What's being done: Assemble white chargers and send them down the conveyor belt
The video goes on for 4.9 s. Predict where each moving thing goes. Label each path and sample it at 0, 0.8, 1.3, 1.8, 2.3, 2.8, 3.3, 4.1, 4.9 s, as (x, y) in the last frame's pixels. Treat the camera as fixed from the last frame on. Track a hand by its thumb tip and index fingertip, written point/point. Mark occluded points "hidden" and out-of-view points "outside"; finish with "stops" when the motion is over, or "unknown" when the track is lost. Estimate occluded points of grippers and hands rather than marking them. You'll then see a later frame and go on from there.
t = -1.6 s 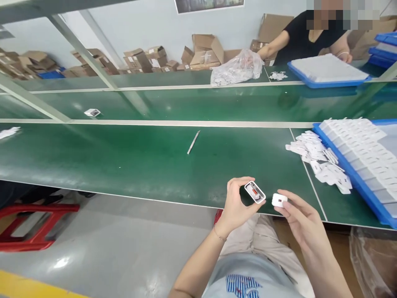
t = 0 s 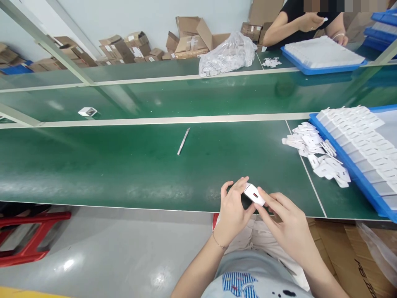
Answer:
white charger body: (251, 195) (251, 191) (258, 210) (265, 216) (257, 210) (263, 217) (281, 223) (273, 209) (270, 205)
white charger cap with USB slot: (255, 195) (254, 190) (260, 209) (270, 220) (259, 222) (267, 229) (285, 236) (273, 220) (271, 211)
left hand: (257, 198)/(250, 185) (253, 198)/(256, 188) (259, 209)/(264, 207) (267, 216)/(273, 220) (272, 225)/(262, 190) (273, 230)/(271, 202) (290, 250)/(293, 219) (253, 213)/(279, 207) (261, 197)/(272, 205)
right hand: (261, 204)/(255, 190) (257, 197)/(252, 186) (266, 213)/(254, 190) (273, 218)/(262, 198) (263, 221)/(258, 200) (267, 226)/(258, 204) (290, 241)/(267, 217) (292, 222)/(261, 205) (282, 206)/(262, 199)

